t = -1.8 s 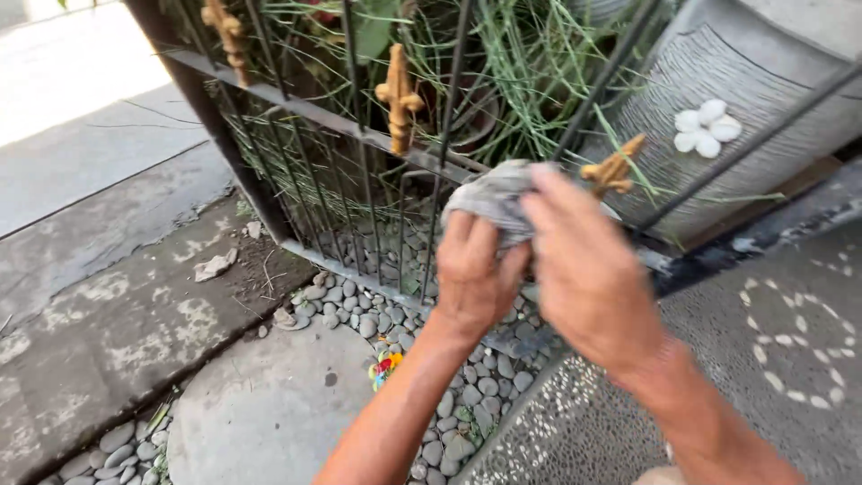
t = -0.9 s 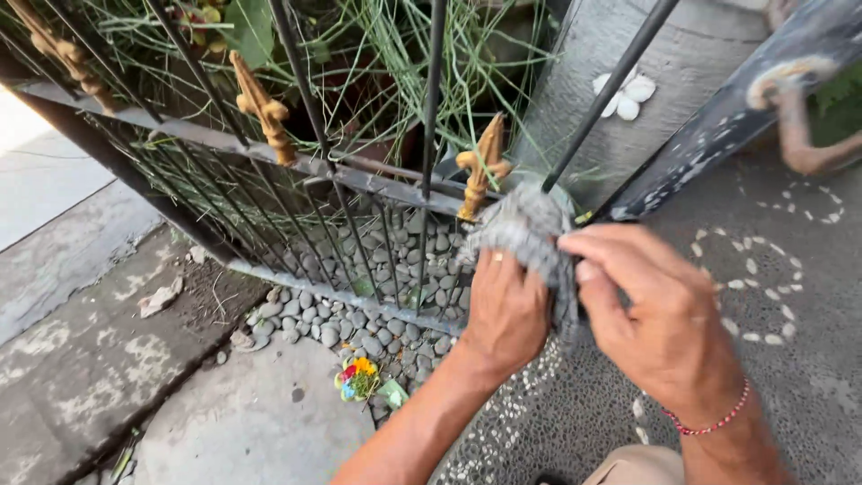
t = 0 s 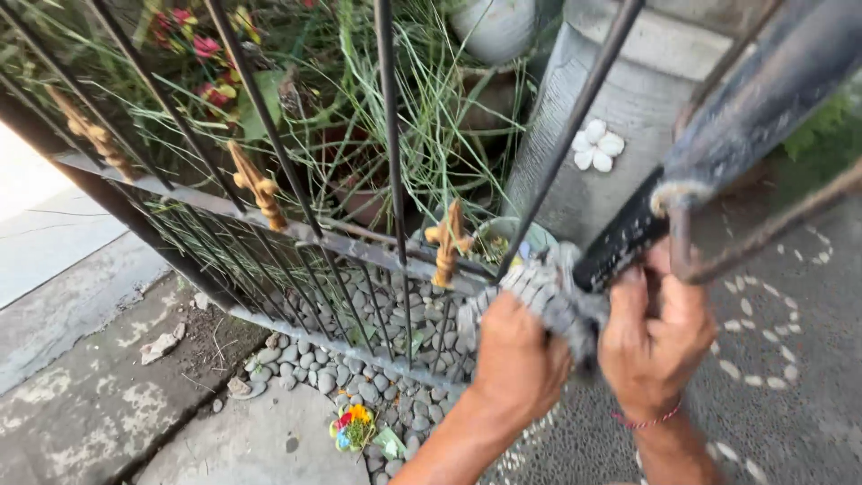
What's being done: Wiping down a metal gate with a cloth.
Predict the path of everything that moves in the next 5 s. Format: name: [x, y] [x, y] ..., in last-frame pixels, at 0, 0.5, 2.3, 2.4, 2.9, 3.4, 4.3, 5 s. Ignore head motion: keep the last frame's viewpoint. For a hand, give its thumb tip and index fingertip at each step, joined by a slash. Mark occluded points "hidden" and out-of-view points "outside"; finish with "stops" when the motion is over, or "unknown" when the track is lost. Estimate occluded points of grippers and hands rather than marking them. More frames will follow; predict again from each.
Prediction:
grey checked cloth: [541, 294] [500, 255] hidden hidden hidden hidden hidden hidden
left hand: [568, 323]/[575, 285] [552, 261]/[548, 239] unknown
right hand: [634, 269]/[644, 242] [653, 300]/[709, 258] unknown

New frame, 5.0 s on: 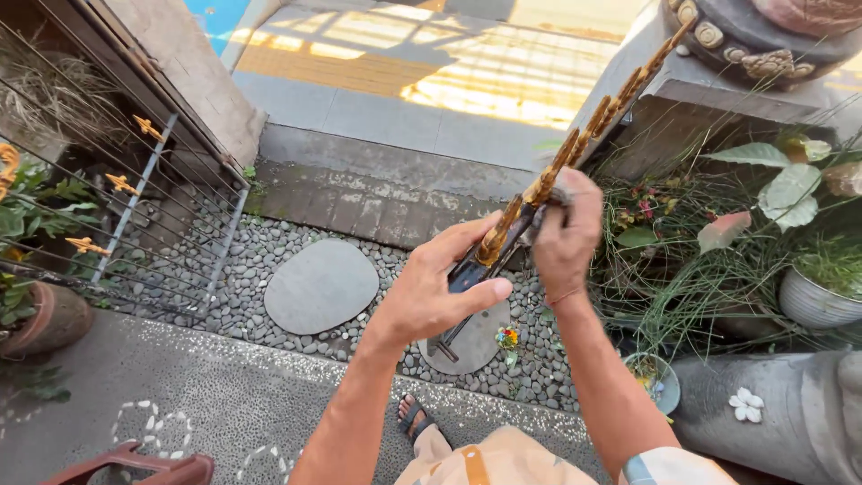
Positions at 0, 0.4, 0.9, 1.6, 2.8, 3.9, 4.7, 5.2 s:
grey checked cloth: [550, 205] [558, 185] [554, 221] [577, 233] [465, 303] [651, 411] [628, 350] [693, 387]
black metal gate leaf with gold spikes: [532, 222] [546, 199] [564, 192] [592, 216] [512, 201] [617, 271] [653, 277] [641, 285]
left hand: [498, 288]/[497, 230] [500, 274]/[518, 229] [524, 265]/[533, 242] [548, 275]/[543, 224] [449, 273]/[490, 263] [630, 380]/[649, 356] [553, 276]/[560, 269] [684, 395]/[704, 378]
right hand: [569, 203]/[570, 177] [564, 186]/[559, 169] [552, 241]/[564, 222] [571, 247]/[577, 222] [457, 320]/[463, 299] [617, 423]/[639, 414] [651, 463]/[677, 451] [696, 473]/[762, 465]

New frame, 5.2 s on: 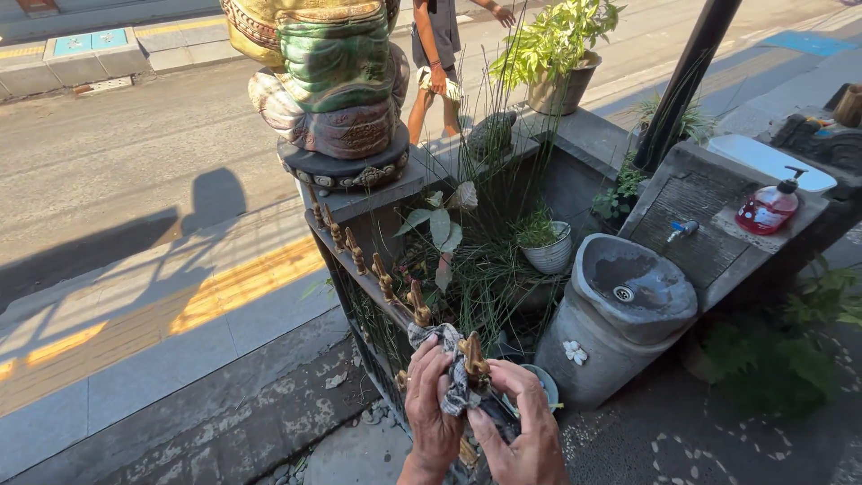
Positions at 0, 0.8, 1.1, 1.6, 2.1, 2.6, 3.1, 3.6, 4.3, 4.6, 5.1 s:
grey checked cloth: [444, 361] [435, 332] [402, 292] [408, 301] [462, 335] [462, 337] [458, 339] [430, 328] [454, 359] [493, 391] [489, 320]
black metal gate leaf with gold spikes: [384, 330] [380, 318] [378, 310] [375, 312] [385, 309] [383, 316] [398, 319] [393, 302] [400, 319] [396, 340] [371, 358]
left hand: [444, 371]/[445, 351] [442, 346]/[414, 317] [401, 301]/[382, 280] [414, 317]/[397, 292] [460, 354]/[450, 326] [462, 361]/[459, 335] [465, 366]/[458, 341] [436, 353]/[435, 334] [467, 369]/[457, 348] [494, 414]/[487, 387] [452, 379]/[434, 334]
right hand: [476, 409]/[493, 369] [466, 375]/[489, 342] [466, 375]/[489, 341] [466, 374]/[494, 348] [475, 372]/[493, 344] [478, 372]/[496, 334] [473, 374]/[488, 342] [473, 380]/[489, 347] [482, 378]/[496, 348] [501, 395]/[498, 352] [492, 347]/[488, 328]

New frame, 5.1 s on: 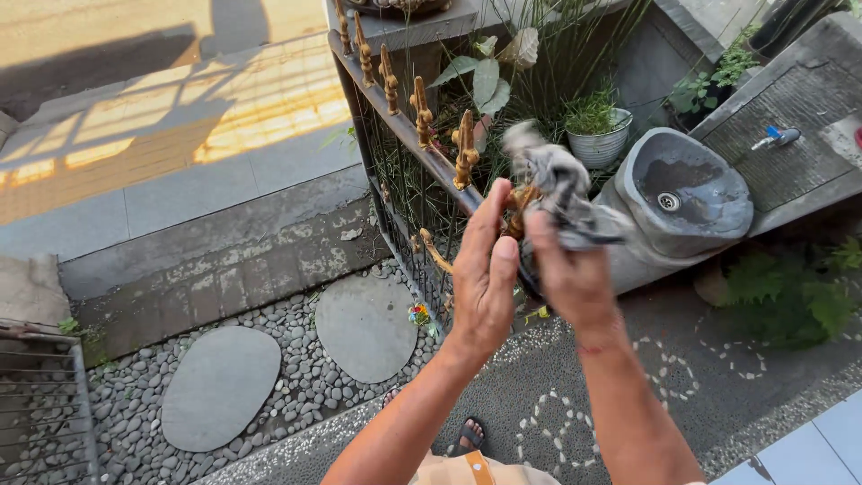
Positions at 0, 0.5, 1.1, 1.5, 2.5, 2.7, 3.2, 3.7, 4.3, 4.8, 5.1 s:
grey checked cloth: [563, 191] [572, 192] [539, 195] [648, 258] [510, 222] [492, 218] [478, 240] [492, 246] [488, 256] [504, 262] [505, 249]
black metal gate leaf with gold spikes: [418, 202] [407, 197] [400, 198] [401, 203] [408, 173] [418, 157] [432, 151] [444, 141] [450, 149] [456, 151] [456, 155]
left hand: [509, 244]/[496, 191] [481, 222]/[496, 190] [480, 227]/[496, 206] [524, 310]/[519, 248] [517, 253]/[510, 224] [497, 242]/[491, 215] [505, 262]/[499, 237] [510, 257]/[522, 265] [493, 268]/[504, 264] [515, 273]/[514, 264] [527, 258]/[529, 254]
right hand: [558, 223]/[559, 200] [521, 225]/[529, 209] [512, 198]/[524, 176] [587, 267]/[623, 232] [539, 241]/[557, 229] [553, 244]/[564, 229] [564, 238]/[563, 230] [573, 236]/[573, 225] [574, 234]/[571, 226] [584, 226]/[579, 217] [588, 231]/[583, 218]

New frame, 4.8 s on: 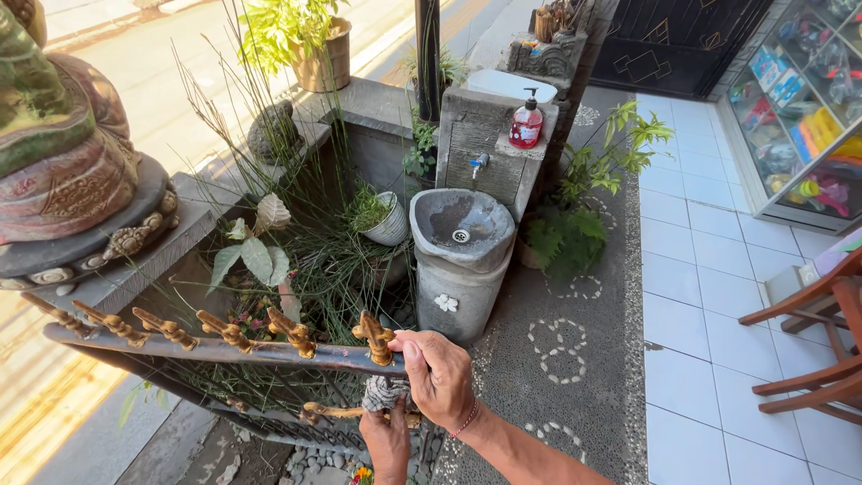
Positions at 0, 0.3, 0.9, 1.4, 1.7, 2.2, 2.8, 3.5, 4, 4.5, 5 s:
grey checked cloth: [384, 393] [374, 387] [385, 386] [403, 384] [406, 386] [407, 390] [383, 381] [301, 377] [318, 365] [303, 352] [318, 343]
left hand: [400, 393]/[393, 386] [397, 377]/[396, 372] [417, 399]/[401, 382] [434, 385]/[431, 364] [438, 390]/[431, 364] [434, 392]/[427, 372] [419, 387]/[402, 367] [350, 372]/[351, 370] [361, 373]/[351, 364] [344, 359]/[330, 336] [359, 362]/[346, 340]

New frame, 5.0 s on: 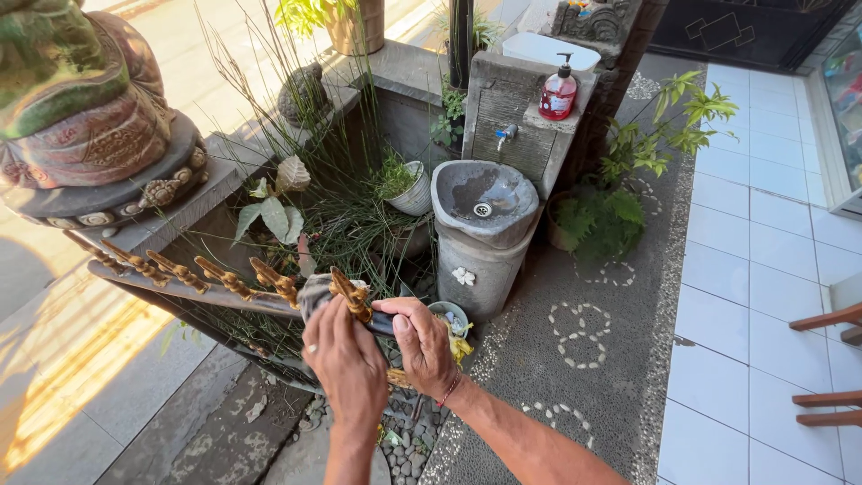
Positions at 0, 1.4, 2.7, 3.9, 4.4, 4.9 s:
grey checked cloth: [318, 296] [397, 326] [295, 440] outside outside outside
black metal gate leaf with gold spikes: [256, 330] [252, 337] [162, 482] outside outside outside
left hand: [357, 319]/[346, 297] [411, 341]/[393, 312] outside outside outside outside
right hand: [399, 314]/[384, 303] [422, 319]/[379, 315] [311, 455]/[282, 461] outside outside outside

